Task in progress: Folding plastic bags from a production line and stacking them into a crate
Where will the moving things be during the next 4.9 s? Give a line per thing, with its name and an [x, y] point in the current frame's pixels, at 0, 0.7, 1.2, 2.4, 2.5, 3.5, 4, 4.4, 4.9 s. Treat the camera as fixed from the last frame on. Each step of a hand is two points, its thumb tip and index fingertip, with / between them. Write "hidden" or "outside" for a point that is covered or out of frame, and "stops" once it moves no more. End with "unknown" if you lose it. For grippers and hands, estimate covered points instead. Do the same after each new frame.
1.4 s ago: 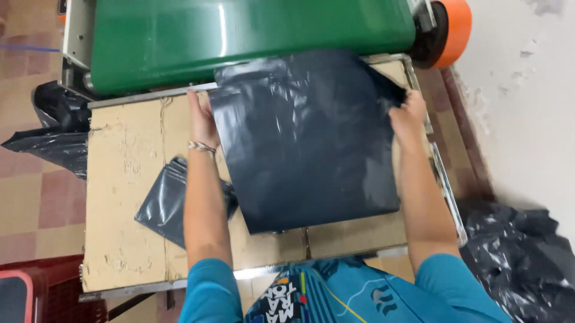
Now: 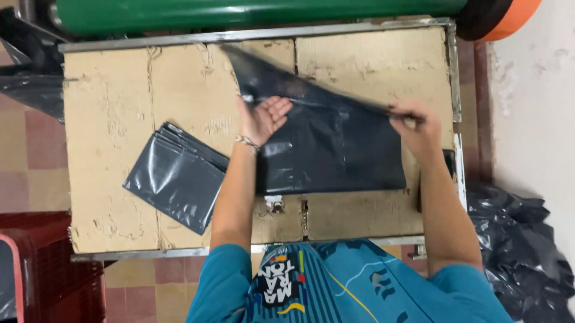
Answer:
black plastic bag: [325, 135] [322, 146] [357, 152] [249, 166] [205, 172] [194, 180] outside [20, 254] [21, 257]
stack of folded black bags: [175, 178] [175, 178] [175, 178] [175, 178] [175, 178] [169, 186] outside outside [2, 274]
left hand: [237, 94]/[280, 96] [281, 198]/[280, 195] [344, 114]/[337, 141] [169, 191]/[154, 187] [125, 181]/[115, 172] [136, 194]/[120, 177] outside outside outside
right hand: [390, 115]/[394, 108] [329, 208]/[324, 176] [353, 205]/[345, 211] [267, 198]/[269, 182] [226, 207]/[231, 210] [187, 198]/[181, 159] outside outside outside

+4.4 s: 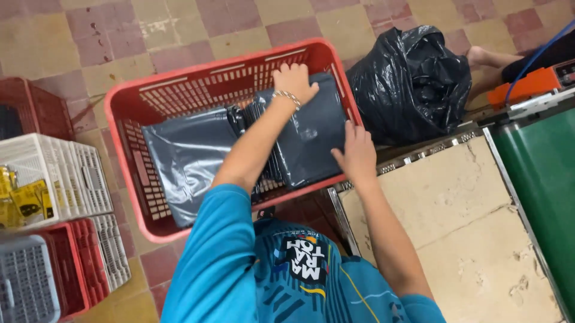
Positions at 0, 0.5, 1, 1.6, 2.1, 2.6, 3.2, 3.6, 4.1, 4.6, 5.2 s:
black plastic bag: [307, 133] [306, 127] [317, 132] [366, 162] stops
stack of folded black bags: [304, 133] [300, 129] [313, 132] [362, 158] stops
long black plastic bag sheets: hidden hidden hidden hidden outside outside outside outside outside [562, 278] [489, 267]
left hand: [318, 84]/[302, 71] [328, 87]/[309, 85] [332, 85]/[310, 82] [412, 171]/[416, 166] [460, 310]/[459, 304] [465, 305]/[458, 301] [520, 237]/[512, 238] [543, 216]/[538, 225] [524, 219]/[505, 214] [435, 291]/[422, 272] [421, 311]/[438, 282]
right hand: [334, 150]/[349, 122] [286, 171]/[321, 130] [299, 170]/[327, 128] [417, 293]/[419, 284] outside outside outside outside outside [468, 302]/[464, 299] [466, 304]/[480, 308]

